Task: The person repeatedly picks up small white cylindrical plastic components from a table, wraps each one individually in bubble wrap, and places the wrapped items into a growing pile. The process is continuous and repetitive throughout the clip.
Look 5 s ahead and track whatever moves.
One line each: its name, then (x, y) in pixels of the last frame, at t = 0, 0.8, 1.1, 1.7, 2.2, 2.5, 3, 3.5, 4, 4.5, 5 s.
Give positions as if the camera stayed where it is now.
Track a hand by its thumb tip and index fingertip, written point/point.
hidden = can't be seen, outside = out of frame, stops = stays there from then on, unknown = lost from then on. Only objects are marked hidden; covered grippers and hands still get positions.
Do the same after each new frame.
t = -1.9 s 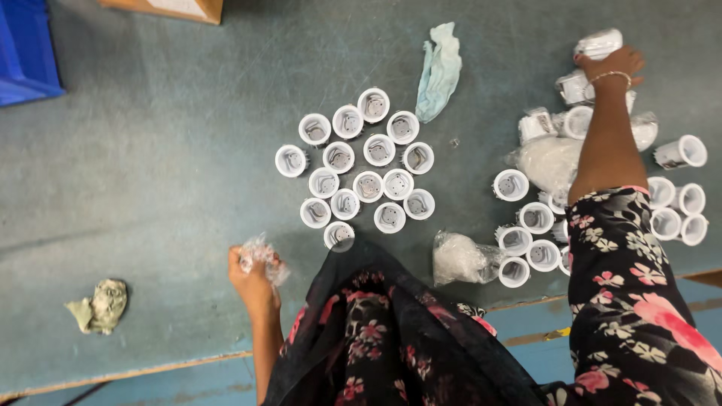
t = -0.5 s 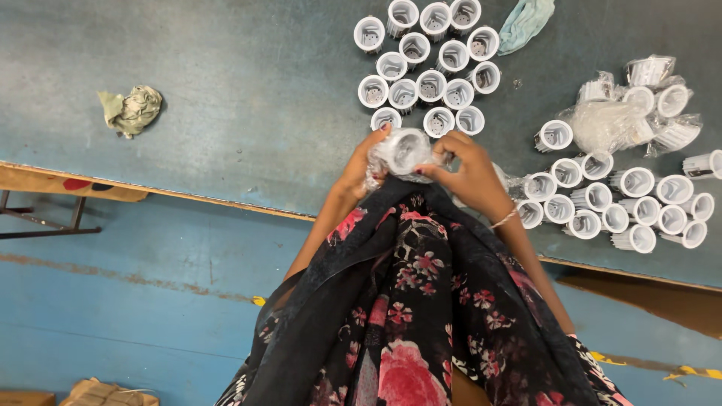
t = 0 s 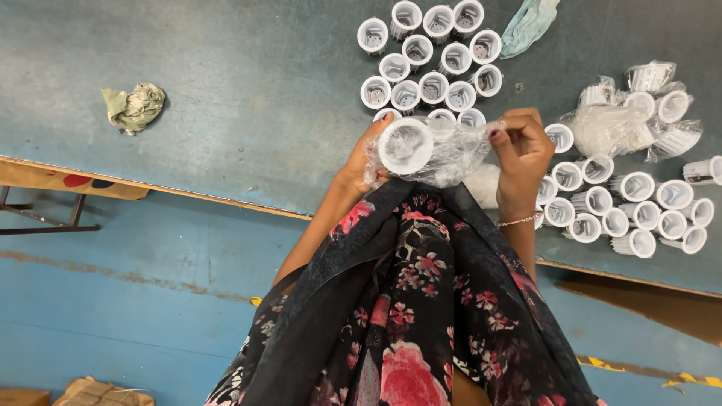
white ribbed plastic cup: (405, 147) (420, 150) (431, 156) (454, 146) (448, 149) (446, 147) (444, 148) (367, 95) (353, 65) stops
white ribbed plastic cup: (651, 77) (651, 77) (651, 77) (651, 77) (651, 77) (651, 77) (651, 77) (651, 77) (651, 77) (644, 65) (638, 54)
bunch of clear plastic wrappers: (376, 167) (388, 173) (397, 173) (412, 186) (411, 186) (411, 180) (406, 180) (350, 153) (295, 144) (346, 95) (353, 124)
left hand: (388, 110)/(414, 129) (399, 119)/(425, 139) (398, 126)/(417, 135) (443, 183)/(440, 113) (438, 177)/(440, 123) (436, 172)/(440, 118) (428, 168)/(435, 121) (359, 124)/(340, 89) (287, 116)/(282, 112) (339, 76)/(330, 88) (352, 109)/(349, 100)
right hand: (492, 127)/(497, 128) (446, 165)/(444, 152) (449, 159)/(453, 158) (479, 146)/(479, 160) (484, 148)/(475, 163) (459, 167)/(471, 156) (426, 153)/(466, 137) (370, 83)/(376, 77) (372, 53)/(374, 52) unknown

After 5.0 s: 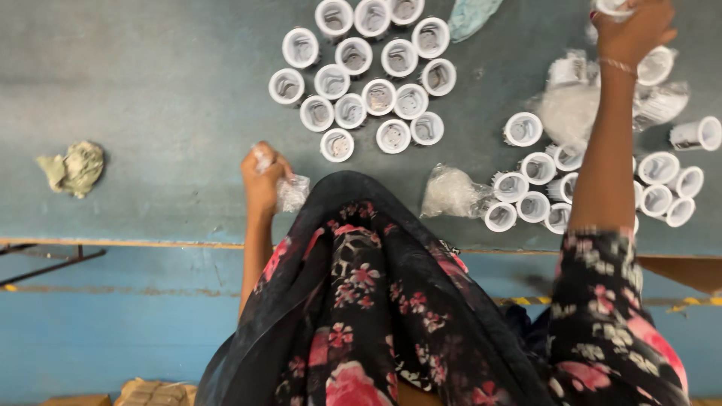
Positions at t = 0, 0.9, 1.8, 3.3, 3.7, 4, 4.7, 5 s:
white ribbed plastic cup: (615, 7) (363, 181) (361, 177) (402, 188) (394, 197) (394, 199) (392, 195) (391, 193)
bunch of clear plastic wrappers: (283, 183) (333, 226) (319, 228) (375, 283) (378, 290) (376, 294) (370, 292) (365, 289)
left hand: (279, 166)/(272, 159) (347, 205)/(360, 182) (318, 192)/(345, 186) (377, 264)/(366, 203) (375, 262)/(370, 209) (374, 265)/(370, 211) (366, 263)/(364, 212) (364, 262)/(362, 209)
right hand: (596, 4)/outside (366, 231)/(365, 213) (418, 247)/(412, 233) (391, 233)/(404, 246) (402, 239)/(396, 251) (399, 242)/(394, 251) (380, 249)/(388, 250) (365, 267)/(381, 239)

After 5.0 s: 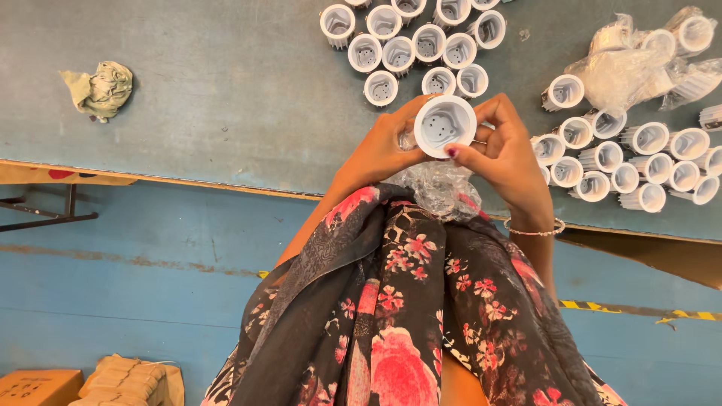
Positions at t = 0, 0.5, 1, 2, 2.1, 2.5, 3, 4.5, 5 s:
white ribbed plastic cup: (444, 126) (438, 124) (427, 109) (519, 2) stops
white ribbed plastic cup: (693, 33) (693, 33) (693, 33) (716, 1) outside outside (460, 101) (423, 108) (437, 139)
bunch of clear plastic wrappers: (438, 187) (421, 172) (418, 152) (334, 91) (344, 85) (379, 77) (424, 148) (386, 152) (392, 164)
left hand: (443, 153)/(445, 99) (429, 147)/(427, 93) (419, 122)/(422, 76) (317, 79)/(315, 66) (327, 68)/(326, 53) (360, 46)/(368, 26) (448, 98)/(459, 94) (389, 90)/(416, 86) (407, 106)/(423, 111)
right hand: (451, 149)/(471, 122) (416, 107)/(443, 109) (436, 88)/(441, 103) unknown

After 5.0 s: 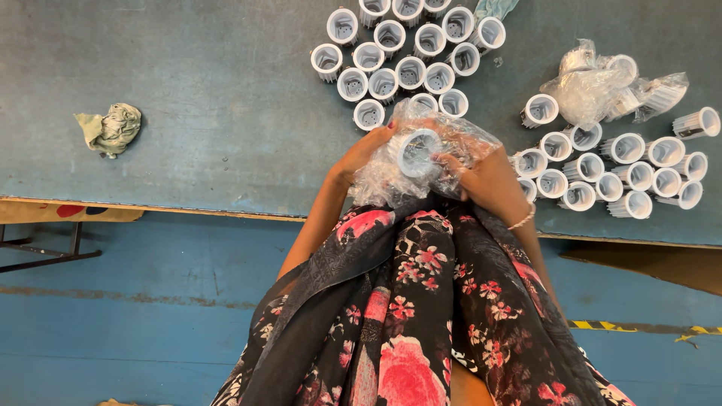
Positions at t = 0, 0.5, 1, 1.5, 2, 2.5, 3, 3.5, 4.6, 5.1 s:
white ribbed plastic cup: (419, 153) (511, 130) (438, 138) (430, 140) (425, 140) (434, 152) outside outside stops
white ribbed plastic cup: (662, 95) (662, 95) (662, 95) (662, 95) (662, 95) (662, 95) (662, 95) (662, 95) (446, 131) (399, 151)
bunch of clear plastic wrappers: (380, 180) (377, 134) (426, 171) (432, 184) (424, 182) (436, 181) (388, 121) (408, 108) (469, 161) (410, 189)
left hand: (390, 126)/(406, 131) (360, 111)/(365, 117) (426, 165)/(431, 102) (426, 166)/(430, 109) (427, 162)/(424, 110) (421, 169)/(431, 124) (370, 124)/(362, 78) (389, 109)/(390, 67) (454, 110)/(462, 106) (417, 150)/(424, 140)
right hand: (442, 163)/(441, 142) (523, 118)/(527, 131) (460, 127)/(461, 131) (464, 140)/(455, 130) (426, 165)/(447, 124) (438, 127)/(440, 132) outside outside (517, 133)/(538, 121) (432, 177)/(441, 159)

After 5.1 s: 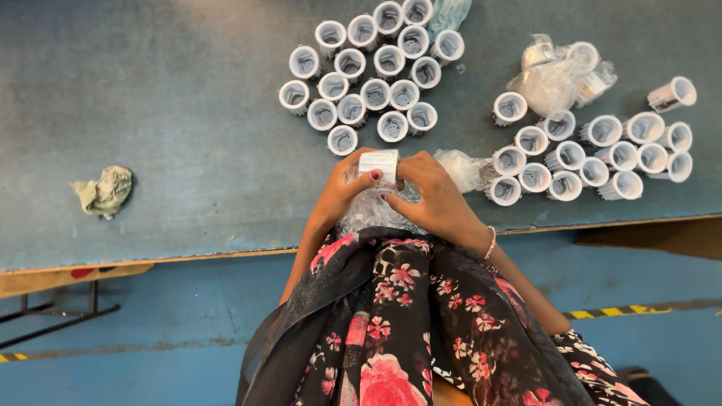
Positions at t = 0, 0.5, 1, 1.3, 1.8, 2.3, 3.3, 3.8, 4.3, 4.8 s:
white ribbed plastic cup: (378, 169) (364, 163) (371, 173) (365, 168) (376, 172) (389, 171) (394, 159) (388, 165) (393, 167) (383, 170)
bunch of clear plastic wrappers: (376, 212) (358, 211) (366, 226) (365, 218) (361, 217) (367, 217) (361, 189) (351, 188) (358, 187) (350, 185)
left hand: (374, 174)/(382, 162) (336, 159)/(358, 156) (340, 160)/(360, 158) (335, 160)/(354, 159) (343, 166)/(365, 165) (354, 166)/(381, 165) (386, 188)/(368, 141) (379, 194)/(372, 149) (381, 197)/(371, 151) (372, 195)/(368, 152)
right hand: (389, 199)/(394, 180) (370, 189)/(367, 166) (423, 144)/(421, 142) (417, 165)/(423, 135) (417, 182)/(397, 171) (400, 182)/(408, 175) (397, 163)/(401, 169) (408, 161)/(395, 173) (367, 189)/(398, 161) (370, 153)/(385, 161)

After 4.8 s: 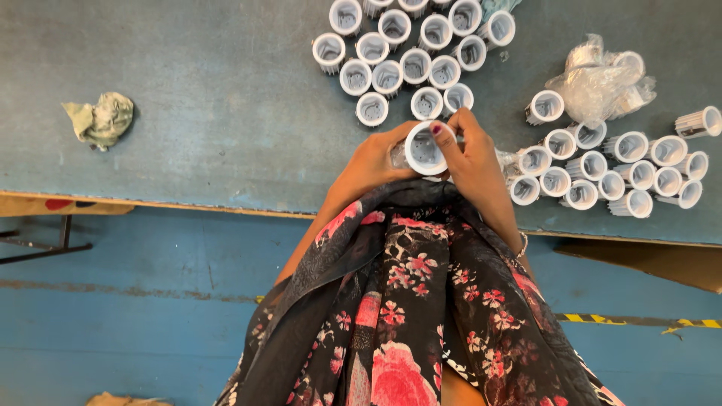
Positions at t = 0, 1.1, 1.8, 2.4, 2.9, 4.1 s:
white ribbed plastic cup: (429, 148) outside outside hidden hidden hidden
bunch of clear plastic wrappers: (399, 157) (317, 55) (474, 116) (622, 153) outside (669, 93)
clear bag stuffed with wrappers: (591, 94) (591, 94) (591, 94) (591, 94) (591, 94) (604, 76)
left hand: (422, 171)/(426, 125) (301, 45)/(287, 56) (466, 73)/(471, 83) (619, 111)/(609, 115) (620, 111)/(602, 82) (713, 123)/outside
right hand: (436, 126)/(445, 138) outside (461, 140)/(489, 87) (625, 160)/(641, 135) outside (653, 108)/(642, 101)

